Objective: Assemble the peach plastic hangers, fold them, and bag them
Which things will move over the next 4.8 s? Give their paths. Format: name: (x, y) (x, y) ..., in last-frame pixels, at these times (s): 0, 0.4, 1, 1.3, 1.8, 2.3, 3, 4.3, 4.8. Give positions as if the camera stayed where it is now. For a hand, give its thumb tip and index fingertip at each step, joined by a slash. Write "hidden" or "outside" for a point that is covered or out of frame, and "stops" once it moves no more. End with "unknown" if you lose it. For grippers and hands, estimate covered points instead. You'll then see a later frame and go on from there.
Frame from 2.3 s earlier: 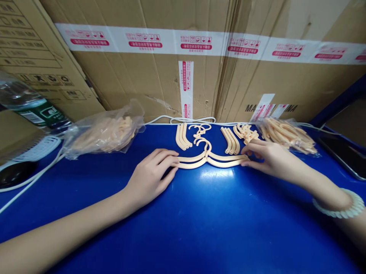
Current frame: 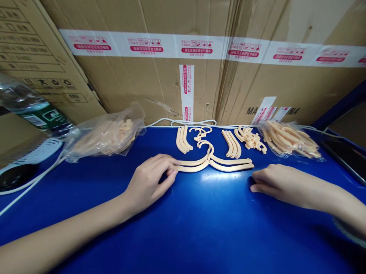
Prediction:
peach hanger hook: (196, 131) (196, 131) (196, 131) (200, 129) (213, 125) (211, 167) (218, 155) (212, 162) (205, 165)
peach curved hanger arm: (178, 141) (178, 141) (178, 141) (178, 142) (177, 144) (192, 166) (190, 157) (175, 176) (185, 162)
left hand: (175, 169)/(171, 177) (175, 170)/(179, 169) (174, 152)/(186, 152) (175, 149)/(184, 149) (179, 149)/(185, 149) (189, 160)/(201, 158) (201, 176)/(196, 164) (200, 183)/(191, 189) (206, 185)/(198, 178)
right hand: (250, 186)/(266, 193) (251, 186)/(268, 192) (218, 139)/(214, 136) (204, 136)/(203, 132) (209, 125)/(209, 124) (218, 158)/(210, 155) (207, 174)/(220, 161) (206, 177)/(210, 177) (201, 185)/(206, 184)

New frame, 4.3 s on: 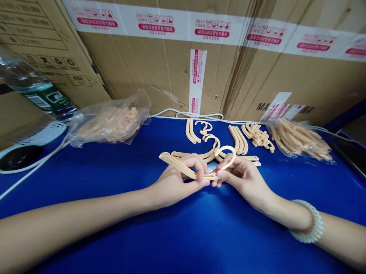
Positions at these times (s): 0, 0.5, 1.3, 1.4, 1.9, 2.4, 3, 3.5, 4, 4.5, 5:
peach hanger hook: (227, 157) (218, 159) (200, 144) (200, 144) (196, 156) (198, 166) (207, 166) (213, 155) (225, 129) (215, 148) (215, 147)
peach curved hanger arm: (184, 169) (194, 155) (184, 147) (182, 145) (180, 149) (181, 153) (191, 155) (186, 159) (189, 148) (195, 167) (195, 168)
peach curved hanger arm: (236, 139) (236, 139) (235, 135) (236, 136) (220, 144) (242, 149) (245, 162) (245, 163) (249, 158) (236, 172) (238, 172)
left hand: (207, 178)/(198, 183) (214, 181)/(205, 173) (209, 168)/(194, 159) (209, 168)/(195, 160) (208, 169)/(194, 158) (209, 173)/(197, 160) (214, 185)/(203, 171) (213, 181)/(198, 172) (185, 147)/(182, 144) (183, 160)/(179, 164) (195, 169)/(200, 157)
right hand: (215, 172)/(218, 173) (209, 180)/(213, 179) (233, 147)/(230, 148) (238, 137)/(234, 137) (240, 147)/(237, 147) (221, 171)/(222, 162) (219, 184)/(219, 177) (220, 182)/(221, 175) (260, 161)/(256, 158) (248, 174)/(247, 175) (249, 170)/(243, 154)

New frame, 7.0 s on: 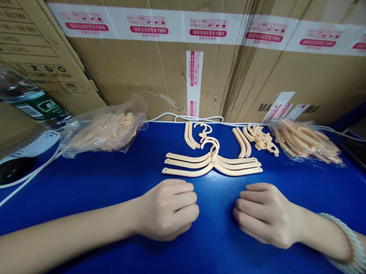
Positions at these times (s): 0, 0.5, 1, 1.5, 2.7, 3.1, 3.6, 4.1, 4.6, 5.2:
peach hanger hook: (205, 128) (205, 128) (205, 128) (205, 128) (205, 128) (205, 128) (207, 126) (230, 110) (242, 186) (231, 167)
peach curved hanger arm: (186, 136) (186, 136) (186, 136) (186, 136) (186, 136) (186, 136) (190, 139) (189, 134) (208, 183) (193, 173)
left hand: (193, 210)/(184, 222) (193, 211)/(192, 220) (198, 199)/(180, 213) (204, 204)/(197, 208) (191, 194)/(208, 194) (174, 134)/(188, 136) (186, 140)/(195, 142) (184, 134)/(190, 138) (211, 196)/(216, 197) (206, 191)/(194, 155)
right hand: (238, 214)/(247, 224) (236, 210)/(225, 206) (233, 212)/(233, 213) (237, 211)/(232, 215) (237, 196)/(231, 193) (231, 129)/(223, 130) (209, 133)/(208, 131) (226, 114)/(227, 118) (241, 184)/(222, 175) (225, 187)/(235, 169)

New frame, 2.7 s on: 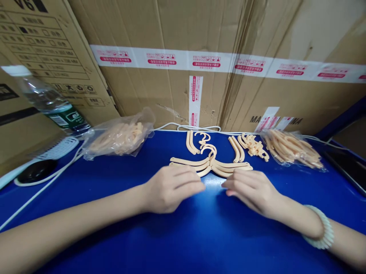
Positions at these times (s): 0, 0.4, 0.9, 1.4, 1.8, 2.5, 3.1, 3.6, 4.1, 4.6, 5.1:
peach hanger hook: (204, 137) (204, 137) (205, 134) (223, 122) (231, 180) (223, 167) (225, 165) (222, 166) (224, 172) (213, 174) (211, 169)
peach curved hanger arm: (188, 143) (188, 143) (190, 146) (189, 141) (205, 179) (193, 172) (187, 182) (186, 190) (189, 183) (190, 175) (188, 172)
left hand: (191, 187)/(205, 188) (178, 140)/(189, 143) (187, 146)/(195, 148) (186, 141)/(191, 144) (207, 189)/(211, 189) (204, 186)/(194, 157) (203, 184)/(196, 186) (202, 189)/(196, 194) (205, 190)/(198, 187) (210, 195)/(201, 184) (209, 191)/(198, 179)
right hand: (228, 190)/(225, 189) (225, 137)/(219, 138) (207, 141)/(207, 139) (220, 125)/(221, 128) (230, 179)/(216, 172) (218, 182)/(228, 169) (218, 178)/(214, 180) (217, 181)/(217, 183) (214, 184)/(215, 188) (214, 186)/(211, 183) (237, 156)/(232, 158)

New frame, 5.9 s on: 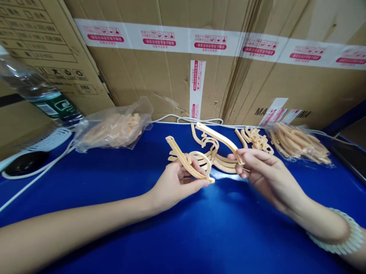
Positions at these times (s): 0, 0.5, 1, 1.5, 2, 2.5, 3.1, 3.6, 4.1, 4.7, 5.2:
peach hanger hook: (203, 161) (200, 176) (204, 180) (207, 173) (207, 173) (211, 168) (220, 128) (216, 153) (213, 150) (210, 147) (211, 147)
peach curved hanger arm: (185, 163) (184, 165) (188, 168) (192, 166) (192, 168) (193, 166) (183, 144) (193, 177) (195, 178) (194, 170) (196, 168)
peach curved hanger arm: (223, 139) (236, 153) (243, 165) (244, 167) (242, 172) (241, 170) (245, 161) (236, 179) (236, 178) (231, 172) (230, 176)
left hand: (210, 183)/(197, 172) (209, 184)/(202, 173) (212, 190)/(203, 180) (212, 192)/(205, 183) (210, 194)/(204, 184) (212, 191)/(208, 173) (185, 138)/(178, 136) (188, 178)/(178, 176) (196, 176)/(201, 158) (189, 168)/(196, 157) (191, 168)/(188, 176)
right hand: (243, 154)/(236, 153) (228, 176)/(224, 172) (221, 188)/(220, 184) (220, 190)/(220, 190) (220, 198)/(218, 191) (219, 192)/(219, 189) (256, 168)/(259, 164) (248, 177)/(250, 180) (244, 175)/(236, 154) (238, 169)/(233, 155) (227, 195)/(236, 199)

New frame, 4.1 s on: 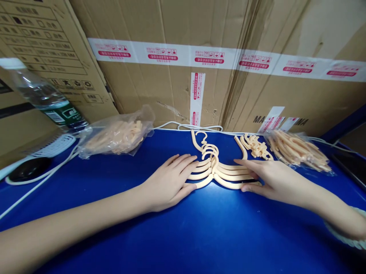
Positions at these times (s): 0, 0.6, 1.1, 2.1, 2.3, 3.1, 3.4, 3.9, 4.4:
peach curved hanger arm: (194, 186) (193, 177) (195, 177) (188, 176) stops
peach curved hanger arm: (235, 186) (230, 179) (230, 184) (229, 179) (230, 179) (234, 185) stops
left hand: (196, 183)/(200, 165) (189, 175)/(195, 164) (190, 175)/(187, 183) (197, 194)/(188, 199) (197, 191)/(190, 196) (198, 196)/(187, 204) stops
right hand: (243, 182)/(235, 161) (237, 176)/(232, 162) (226, 203)/(236, 207) (235, 179)/(245, 187) (236, 179)/(248, 189) (223, 200)/(231, 210) (220, 211)/(231, 215) (225, 205)/(227, 211) (224, 205)/(217, 201)

